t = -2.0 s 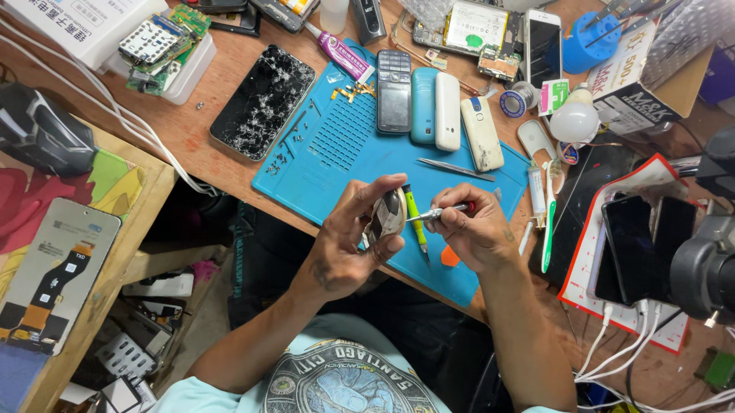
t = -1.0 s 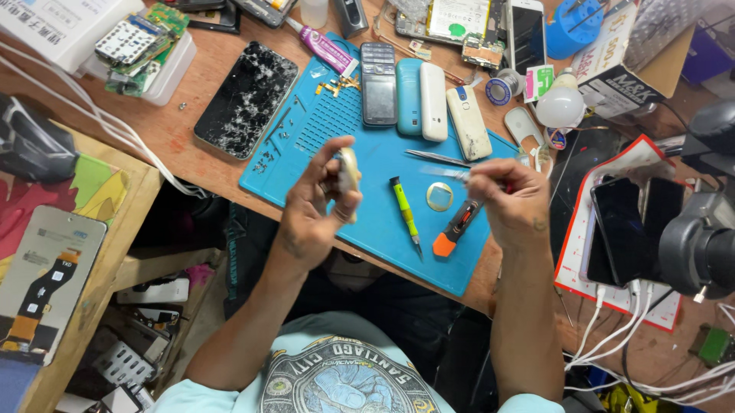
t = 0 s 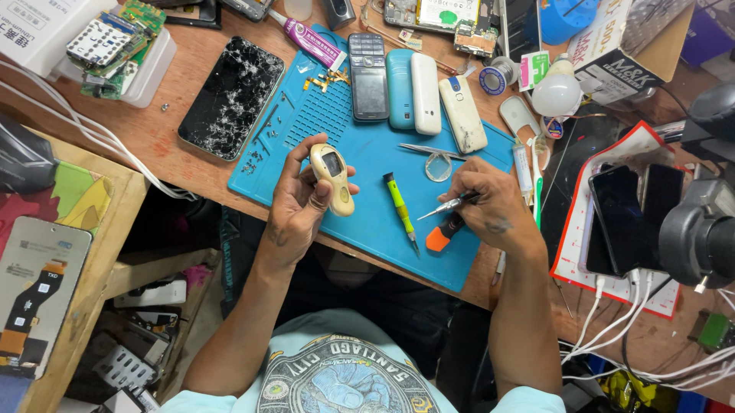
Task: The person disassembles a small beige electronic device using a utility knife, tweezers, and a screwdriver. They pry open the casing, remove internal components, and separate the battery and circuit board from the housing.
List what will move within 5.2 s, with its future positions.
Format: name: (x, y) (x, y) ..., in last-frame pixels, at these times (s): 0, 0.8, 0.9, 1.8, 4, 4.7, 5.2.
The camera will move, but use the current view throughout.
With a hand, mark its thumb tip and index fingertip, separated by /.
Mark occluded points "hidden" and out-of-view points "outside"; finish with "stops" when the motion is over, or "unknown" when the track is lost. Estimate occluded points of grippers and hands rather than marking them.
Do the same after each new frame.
small beige electronic device: (332, 179) (328, 180) (328, 180) (333, 176) (346, 179) (369, 192) (370, 196)
silver screwdriver with red cap: (450, 205) (477, 206) stops
clear round lens cover: (438, 168) (443, 164) (443, 164) (514, 198) hidden hidden hidden
left hand: (328, 185)/(325, 139) (320, 181)/(320, 139) (319, 182)/(320, 138) (317, 172)/(326, 133) (339, 188)/(341, 144) (357, 208)/(365, 161) (354, 218)/(368, 179)
right hand: (446, 202)/(452, 197) (438, 176)/(454, 155) (433, 179)/(451, 154) (506, 200)/(515, 185) unknown

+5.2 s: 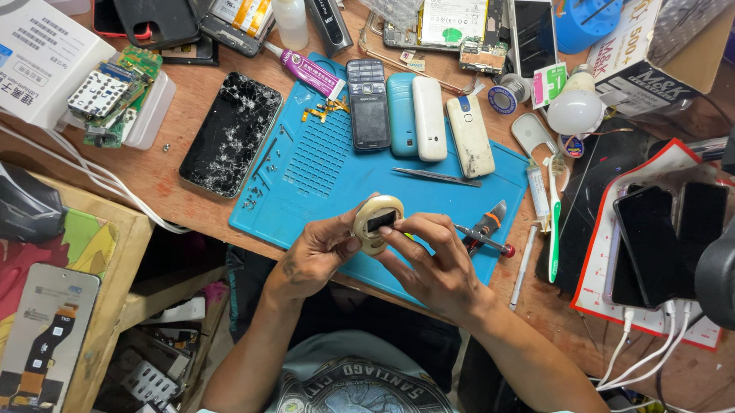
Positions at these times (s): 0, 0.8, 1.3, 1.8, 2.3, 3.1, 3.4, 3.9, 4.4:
small beige electronic device: (376, 223) (382, 214) (385, 222) (393, 225) (388, 226) (336, 200) (340, 200) (360, 192) (355, 203)
silver screwdriver with red cap: (482, 239) (482, 239) (482, 239) (482, 239) (482, 239) (482, 239) (470, 245) (460, 210) (460, 210)
orange and black utility knife: (483, 228) (483, 228) (483, 228) (483, 228) (483, 228) (483, 228) (483, 228) (452, 264) (497, 251)
left hand: (361, 243)/(375, 204) (389, 254)/(378, 195) (380, 242)/(383, 202) (387, 269)/(385, 217) (386, 260)/(386, 217) (355, 195)/(340, 178) (357, 193)/(340, 177) (338, 194)/(348, 152) (350, 196)/(353, 180)
right hand: (377, 255)/(383, 230) (384, 259)/(386, 213) (387, 269)/(387, 216) (395, 272)/(394, 218) (391, 269)/(392, 221) (481, 209)/(485, 197) (473, 252)/(489, 233) (459, 234)/(490, 213) (511, 258)/(531, 212)

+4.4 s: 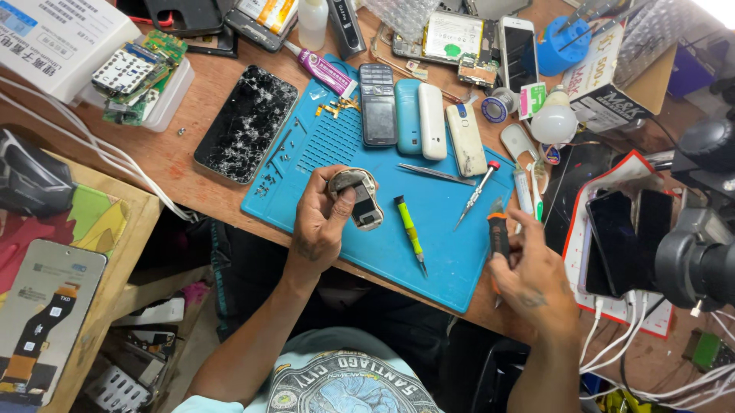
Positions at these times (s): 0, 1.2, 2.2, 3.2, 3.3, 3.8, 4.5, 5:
small beige electronic device: (357, 197) (351, 206) (339, 215) (350, 197) (350, 193) (354, 200) (358, 206) (365, 203)
orange and black utility knife: (498, 235) (387, 201) (393, 206) (397, 205) (402, 200) (395, 196) (410, 192) (419, 178)
left hand: (353, 190)/(355, 176) (346, 189)/(354, 187) (320, 175)/(346, 199) (373, 215)/(365, 185) (375, 209)/(364, 178) (376, 207)/(364, 168) (385, 222)/(378, 176) (391, 222)/(377, 158)
right hand: (496, 255)/(513, 213) (407, 221)/(388, 188) (369, 212)/(366, 205) (383, 205)/(378, 204) (385, 203)/(384, 193) (386, 199)/(390, 183) (394, 198)/(389, 188) (405, 182)/(402, 168)

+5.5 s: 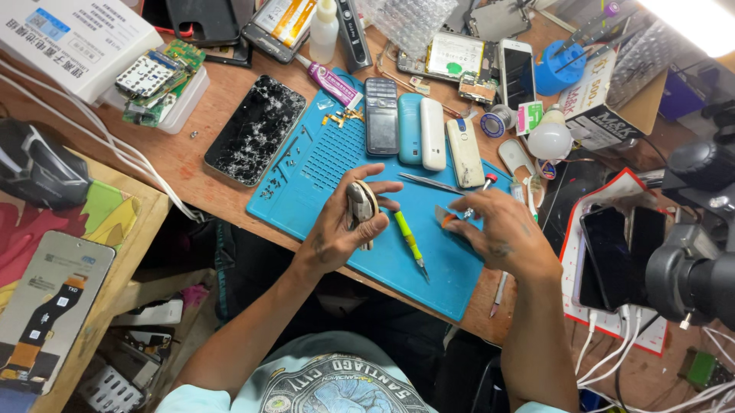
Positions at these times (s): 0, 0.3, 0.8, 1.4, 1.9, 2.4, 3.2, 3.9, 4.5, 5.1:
small beige electronic device: (363, 211) (377, 207) (379, 204) (369, 192) (366, 192) (368, 195) (370, 213) (363, 210) (378, 228) (374, 243)
orange and black utility knife: (462, 226) (480, 241) stops
left hand: (388, 221)/(382, 169) (391, 216)/(393, 166) (377, 218)/(376, 171) (368, 209)/(356, 160) (368, 208)/(347, 163) (367, 211)/(346, 168) (389, 241)/(354, 200) (369, 210)/(377, 186) (377, 243)/(388, 200) (375, 265)/(388, 220)
right hand: (448, 228)/(453, 213) (384, 260)/(386, 202) (376, 252)/(383, 207) (367, 230)/(388, 195) (364, 223)/(390, 194) (366, 226)/(398, 195) (384, 249)/(375, 210) (379, 240)/(376, 225) (388, 242)/(397, 212) (385, 242)/(387, 217)

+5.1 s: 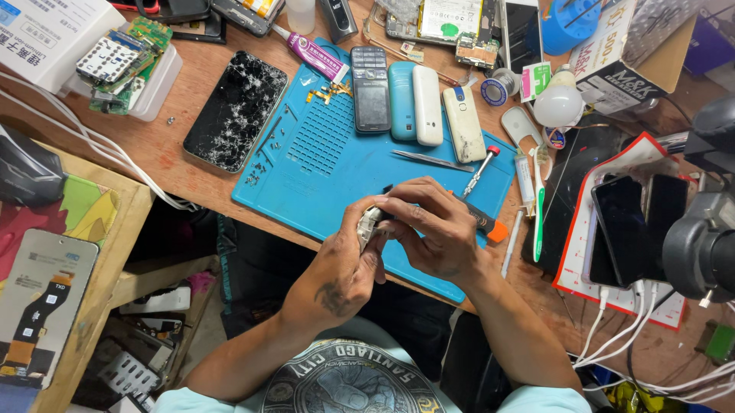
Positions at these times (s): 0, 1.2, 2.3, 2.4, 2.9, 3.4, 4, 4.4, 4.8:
small beige electronic device: (369, 226) (354, 213) (368, 215) (367, 212) (375, 209) (376, 209) (371, 209) (365, 210) (366, 223)
orange and black utility knife: (482, 220) (469, 211) (392, 216) (391, 214) hidden hidden (389, 197) (406, 203) (439, 222)
left hand: (371, 249)/(383, 201) (349, 208)/(360, 177) (372, 218)/(372, 179) (374, 219)/(373, 179) (382, 225)/(371, 178) (384, 223)/(372, 175) (374, 230)/(377, 178) (372, 213)/(376, 172) (364, 221)/(381, 182)
right hand: (380, 225)/(380, 199) (446, 223)/(467, 199) (395, 223)/(390, 194) (394, 222)/(387, 194) (402, 226)/(398, 203) (387, 239)/(391, 209) (396, 214)/(398, 209) (396, 215)/(400, 188) (403, 220)/(415, 212)

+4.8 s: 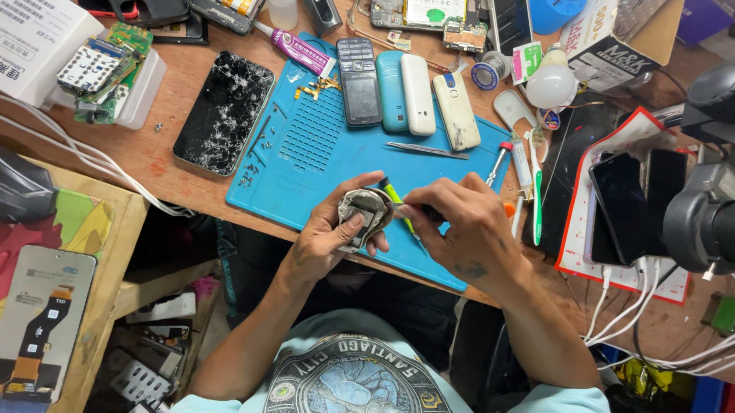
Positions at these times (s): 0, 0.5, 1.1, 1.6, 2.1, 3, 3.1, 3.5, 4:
small beige electronic device: (364, 218) (363, 217) (368, 219) (370, 220) (377, 221) (382, 228) (382, 228) (381, 225) (374, 217)
orange and black utility knife: (436, 212) (451, 213) (462, 212) (465, 203) (450, 174) (445, 179) (446, 179) (463, 177) (470, 214)
left hand: (362, 216)/(377, 176) (376, 229)/(379, 179) (376, 232)/(385, 180) (385, 231)/(388, 182) (390, 231)/(399, 189) (378, 242)/(401, 211) (385, 241)/(402, 214) (379, 239)/(400, 209) (390, 228)/(395, 199)
right hand: (401, 212)/(413, 203) (391, 214)/(399, 210) (402, 220)/(398, 210) (406, 214)/(395, 206) (409, 217)/(407, 210) (417, 224)/(413, 221) (419, 223)/(416, 224) (420, 221)/(415, 224) (407, 219)/(408, 211)

